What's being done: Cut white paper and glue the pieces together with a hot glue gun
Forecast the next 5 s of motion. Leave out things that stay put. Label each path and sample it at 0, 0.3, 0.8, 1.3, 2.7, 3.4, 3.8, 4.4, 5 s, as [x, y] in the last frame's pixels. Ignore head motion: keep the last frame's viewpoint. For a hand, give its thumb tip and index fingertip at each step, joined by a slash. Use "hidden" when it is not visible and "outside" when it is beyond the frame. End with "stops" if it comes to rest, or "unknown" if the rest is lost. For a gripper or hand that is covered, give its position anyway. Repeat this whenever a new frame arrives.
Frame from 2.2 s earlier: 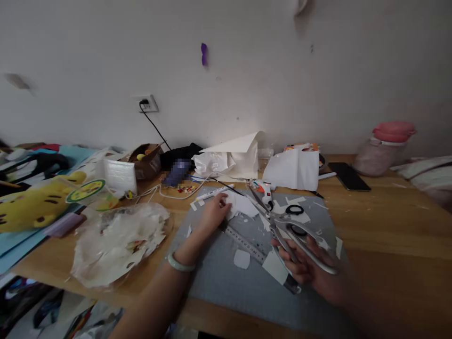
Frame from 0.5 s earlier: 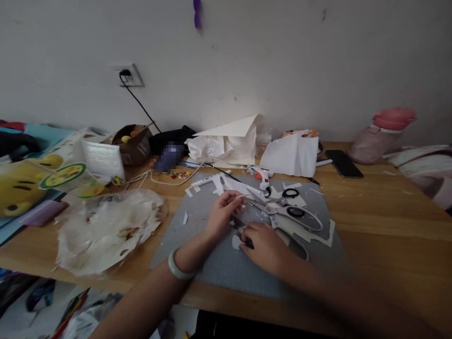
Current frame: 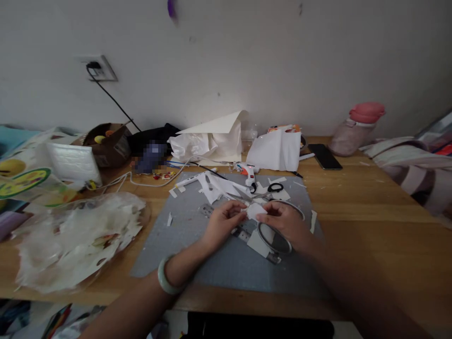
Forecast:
small rounded white paper piece: [256, 212] [255, 219] [255, 227] [257, 221] [255, 220] [254, 218] [252, 218] [253, 220] [253, 224]
small segmented white card piece: [245, 207] [256, 209] [256, 216] [254, 215] hidden hidden hidden hidden hidden
left hand: [249, 215]/[246, 210] [249, 216]/[252, 215] [249, 219]/[251, 219] [254, 223]/[248, 217] [252, 218]/[253, 221] [247, 211]/[252, 214] [254, 220]/[248, 207] [256, 220]/[251, 220] [256, 222]/[252, 221]
right hand: [256, 217]/[262, 217] [254, 224]/[262, 224] [254, 233]/[263, 230] [257, 226]/[265, 227] [259, 217]/[259, 218] [262, 219]/[257, 220] [258, 217]/[255, 215] [254, 222]/[256, 226] [257, 220]/[256, 224]

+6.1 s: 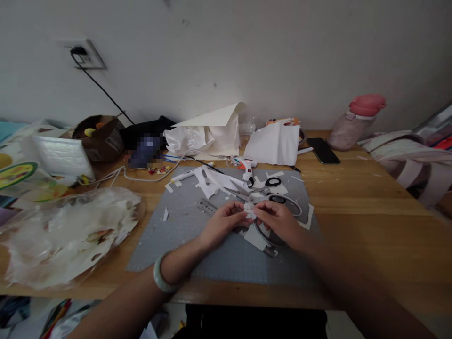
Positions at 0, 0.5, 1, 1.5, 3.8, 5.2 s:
large silver scissors: [260, 205] [260, 205] [260, 205] [260, 205] [277, 189] [243, 214]
small rounded white paper piece: [251, 215] [257, 222] [256, 216] [251, 214] [251, 214] hidden
small segmented white card piece: [249, 208] [242, 203] [242, 211] [238, 219] [231, 219] [231, 219]
white paper sheet: [218, 183] [218, 183] [218, 183] [218, 183] [211, 176] [215, 183]
left hand: [251, 213]/[245, 211] [243, 208]/[234, 201] [240, 208]/[241, 208] [235, 209]/[232, 210] [204, 183]/[196, 162] [205, 180]/[199, 167]
right hand: [253, 210]/[252, 214] [258, 213]/[260, 218] [263, 212]/[259, 211] [270, 204]/[265, 203] [273, 201]/[263, 196] [267, 219]/[248, 238]

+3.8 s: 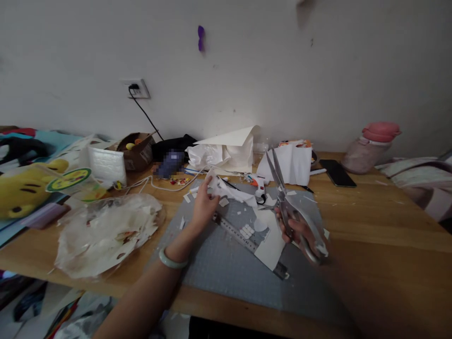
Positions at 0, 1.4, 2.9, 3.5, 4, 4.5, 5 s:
large silver scissors: [288, 207] [255, 229] stops
white paper sheet: [227, 190] [231, 197] [238, 199] stops
left hand: [218, 197]/[213, 177] [220, 194]/[216, 181] [235, 202]/[223, 183] [236, 202]/[221, 181] [228, 196]/[218, 180] [235, 203]/[222, 181] [235, 203]/[222, 181]
right hand: [285, 219]/[275, 213] [278, 235]/[260, 254] [268, 251]/[257, 248] [265, 255]/[259, 249] [265, 248]/[256, 248] [260, 252]/[258, 250] [258, 249]/[258, 251]

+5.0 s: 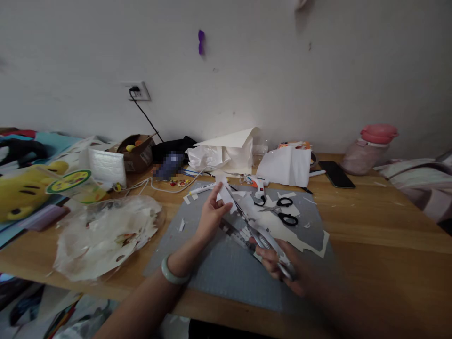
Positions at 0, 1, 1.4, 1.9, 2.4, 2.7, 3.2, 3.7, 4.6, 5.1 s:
large silver scissors: [255, 233] [256, 232] [255, 231] [256, 232] [256, 233] [257, 234] [258, 232] [258, 232] [262, 231] [263, 228]
left hand: [235, 204]/[221, 182] [238, 207]/[223, 183] [227, 197]/[220, 183] [235, 204]/[223, 182] [236, 204]/[222, 183] [236, 205]/[221, 182] [239, 207]/[222, 183] [242, 211]/[225, 183] [247, 216]/[229, 184] [244, 214]/[226, 183]
right hand: [258, 251]/[258, 252] [259, 249]/[255, 250] [268, 245]/[258, 251] [267, 243]/[255, 251] [263, 245]/[254, 248] [266, 246]/[254, 249] [259, 256]/[254, 249] [264, 246]/[254, 249] [265, 247]/[257, 244] [273, 243]/[263, 243]

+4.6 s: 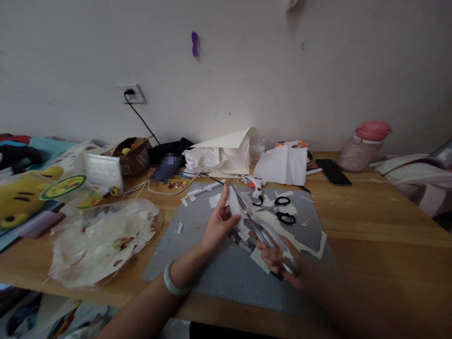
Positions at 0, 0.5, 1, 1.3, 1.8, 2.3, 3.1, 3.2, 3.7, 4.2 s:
left hand: [244, 216]/[226, 185] [241, 214]/[224, 183] [236, 207]/[225, 186] [234, 205]/[225, 188] [229, 199]/[223, 196] [227, 198]/[220, 198] [227, 200]/[216, 197] [225, 198]/[216, 197] [219, 194]/[216, 197] [218, 193]/[219, 201]

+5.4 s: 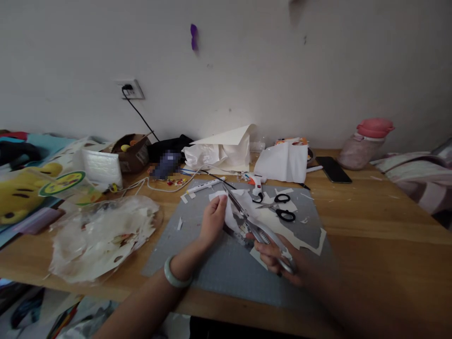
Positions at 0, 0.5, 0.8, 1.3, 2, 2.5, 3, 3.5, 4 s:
large silver scissors: [256, 229] [268, 213] [278, 204] [276, 215] [276, 208] stops
white paper sheet: [240, 203] [239, 205] [241, 204] [229, 203] stops
white paper strip: hidden [226, 213] [223, 210] [232, 220] [257, 237] [256, 238] [259, 235] [260, 233] [260, 230]
left hand: [229, 195]/[231, 204] [224, 194]/[227, 202] [217, 192]/[224, 208] [234, 206]/[229, 205] [264, 228]/[260, 232] [260, 225]/[262, 230] [263, 229]/[260, 225] [259, 227]/[256, 223] [264, 233]/[255, 221]
right hand: [256, 247]/[247, 243] [268, 231]/[261, 228] [287, 215]/[275, 220] [282, 226]/[282, 218] [263, 225]/[261, 228] [267, 231]/[257, 230] [261, 228]/[260, 227] [268, 231]/[259, 233] [263, 233]/[261, 230]

